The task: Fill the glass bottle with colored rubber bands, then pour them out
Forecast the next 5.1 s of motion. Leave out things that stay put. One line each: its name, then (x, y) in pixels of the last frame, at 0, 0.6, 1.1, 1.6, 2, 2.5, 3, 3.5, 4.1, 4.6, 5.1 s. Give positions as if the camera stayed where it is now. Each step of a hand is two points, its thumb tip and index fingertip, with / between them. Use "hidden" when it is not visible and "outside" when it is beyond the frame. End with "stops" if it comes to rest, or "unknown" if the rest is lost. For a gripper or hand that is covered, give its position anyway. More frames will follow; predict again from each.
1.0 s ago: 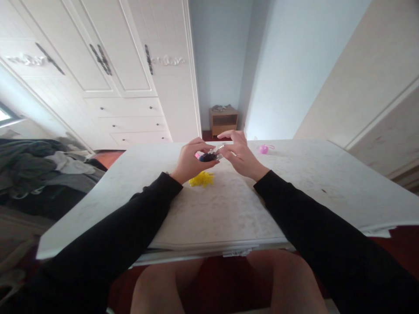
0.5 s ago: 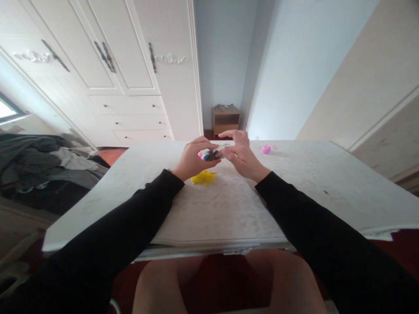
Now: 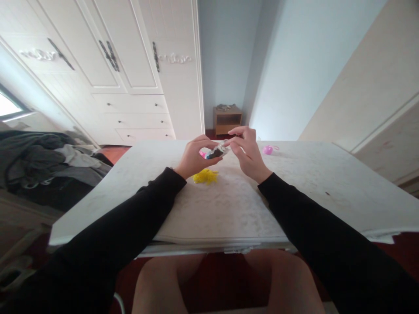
small glass bottle: (217, 152) (207, 139) (208, 140) (212, 151) (214, 153) (215, 154) (214, 153) (216, 151) (215, 147) stops
bunch of yellow rubber bands: hidden (211, 176) (219, 163) (230, 148) (229, 151) (226, 152) (226, 151) (224, 148) (215, 144) (218, 148) (215, 148)
single yellow rubber band: hidden hidden hidden hidden hidden hidden hidden hidden (231, 151) (230, 151) (232, 138)
left hand: (221, 157)/(220, 149) (210, 143)/(204, 137) (210, 147)/(209, 137) (212, 155)/(216, 145) (213, 157)/(218, 148) (217, 159)/(220, 148) (218, 158)/(220, 148) (218, 156)/(220, 147) (216, 151)/(212, 144) (217, 155)/(215, 149) (214, 154)/(215, 145)
right hand: (231, 141)/(224, 148) (213, 179)/(208, 174) (219, 166)/(219, 165) (228, 150)/(233, 150) (227, 151)/(227, 152) (227, 148)/(229, 150) (231, 149)/(229, 150) (232, 144)/(231, 147) (237, 154)/(229, 147) (231, 153)/(228, 153) (233, 135)/(233, 137)

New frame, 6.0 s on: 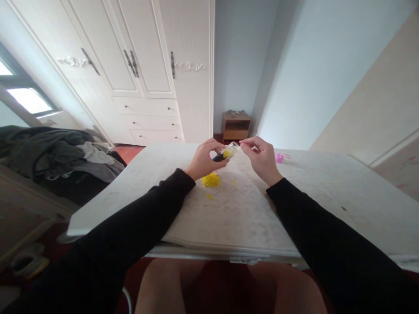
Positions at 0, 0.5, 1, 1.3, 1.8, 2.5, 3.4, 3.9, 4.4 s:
small glass bottle: (225, 153) (221, 148) (214, 142) (199, 134) (208, 138) (215, 141) (221, 154) stops
bunch of yellow rubber bands: (227, 154) (221, 147) (215, 140) (198, 130) (208, 135) (216, 141) hidden hidden hidden
bunch of yellow rubber bands: hidden hidden hidden hidden (213, 179) (223, 164) (237, 151) (231, 153) (230, 155)
single yellow rubber band: (234, 183) (233, 183) (229, 179) (225, 175) hidden hidden hidden hidden hidden
left hand: (226, 158)/(225, 150) (222, 153)/(219, 147) (216, 146)/(211, 140) (202, 133)/(194, 130) (211, 141)/(205, 135) (215, 148)/(213, 140) (221, 159)/(224, 150) (222, 161)/(226, 153) (224, 161)/(227, 152)
right hand: (240, 145)/(238, 146) (234, 184)/(240, 184) (233, 179)/(233, 181) (230, 174)/(228, 177) (213, 183)/(210, 176) (221, 167)/(222, 166) (234, 152)/(238, 152) (233, 153)/(236, 154) (233, 153)/(235, 156)

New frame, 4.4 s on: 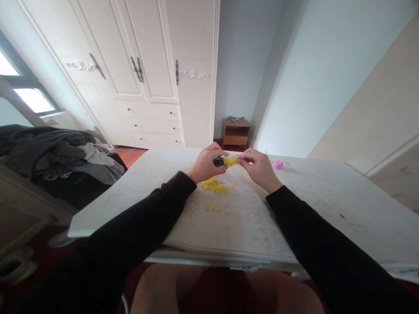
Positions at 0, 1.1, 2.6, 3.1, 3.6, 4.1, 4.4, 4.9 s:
small glass bottle: (225, 161) (224, 159) (221, 152) stops
bunch of yellow rubber bands: (232, 160) (228, 159) (220, 153) stops
bunch of yellow rubber bands: hidden hidden (215, 185) (214, 187) (215, 187) (217, 189) (217, 189) (226, 177)
left hand: (226, 167)/(229, 158) (227, 165)/(230, 157) (222, 156)/(220, 151) stops
right hand: (236, 159)/(237, 162) (239, 158)/(232, 163) (227, 184)/(238, 186) (221, 194)/(224, 191) (209, 196)/(204, 180) (219, 198)/(211, 186) (220, 193)/(215, 189) (224, 179)/(226, 177)

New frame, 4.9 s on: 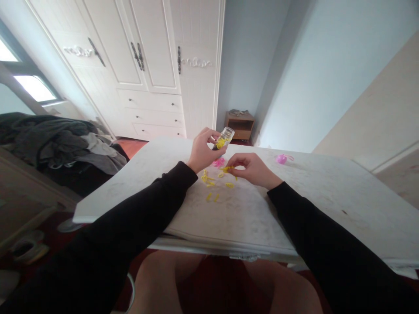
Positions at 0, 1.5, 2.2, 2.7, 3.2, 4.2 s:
small glass bottle: (222, 141) (228, 155) (229, 153) (230, 150) (223, 143) (220, 142)
bunch of yellow rubber bands: (228, 169) (236, 155) (236, 152) (232, 149) (223, 138) hidden
left hand: (223, 146)/(222, 140) (228, 161)/(234, 152) (230, 159)/(233, 151) (231, 156)/(230, 148) (225, 146)/(218, 140) (222, 144)/(216, 138)
right hand: (226, 171)/(228, 169) (239, 153)/(239, 155) (242, 149)/(242, 149) (248, 147)/(244, 147) (239, 161)/(237, 164) (224, 174)/(219, 178)

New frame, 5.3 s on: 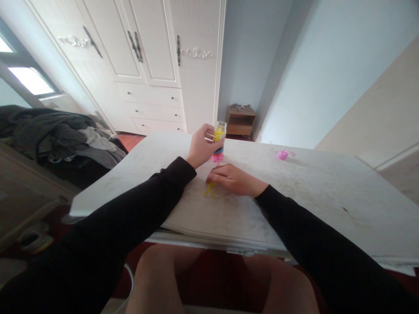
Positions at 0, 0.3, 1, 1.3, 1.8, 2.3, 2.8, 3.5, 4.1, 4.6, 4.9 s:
small glass bottle: (219, 138) (220, 138) (220, 139) (221, 139) (222, 139) (222, 139) (222, 139) (227, 147) (228, 150) stops
bunch of yellow rubber bands: hidden (218, 183) (218, 183) (218, 183) (218, 183) (218, 183) (222, 176) (240, 147) (239, 150) (236, 149) (231, 151)
single yellow rubber band: (260, 185) (260, 185) (256, 183) (247, 185) (229, 187) hidden hidden hidden hidden hidden hidden
left hand: (221, 141)/(215, 133) (221, 141)/(216, 133) (222, 142)/(217, 134) (223, 142)/(217, 135) (224, 143)/(218, 135) (224, 143)/(218, 135) (224, 144)/(219, 136) (224, 152)/(229, 144) (228, 157)/(233, 148) stops
right hand: (208, 176)/(208, 185) (226, 167)/(231, 173) (257, 184)/(259, 180) (252, 188)/(251, 189) (233, 188)/(233, 191) (223, 187)/(217, 181) (225, 176)/(226, 178) (242, 148)/(245, 152) (240, 150)/(246, 152) (245, 147)/(244, 147) (238, 153)/(241, 147)

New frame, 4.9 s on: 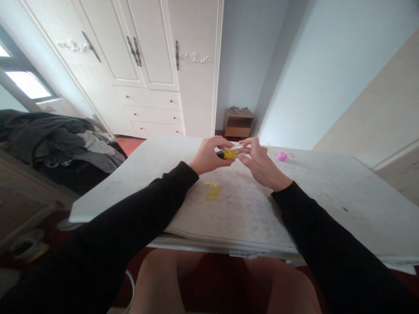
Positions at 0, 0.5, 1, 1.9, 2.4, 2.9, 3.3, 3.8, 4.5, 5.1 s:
small glass bottle: (228, 154) (230, 152) (230, 154) (230, 155) (228, 159) (233, 152) (221, 142) (223, 142) stops
left hand: (232, 159)/(234, 150) (233, 158)/(237, 148) (233, 160)/(237, 152) (233, 160)/(237, 151) (234, 164)/(240, 155) (234, 160)/(237, 149) (225, 142)/(221, 136) (227, 144)/(222, 137) stops
right hand: (239, 155)/(242, 149) (246, 148)/(246, 146) (242, 149)/(232, 151) (244, 147)/(237, 147) (233, 155)/(232, 162) (250, 140)/(243, 150) (224, 180)/(223, 173) (214, 190)/(215, 195) (216, 184)/(217, 188) (208, 185)/(208, 188)

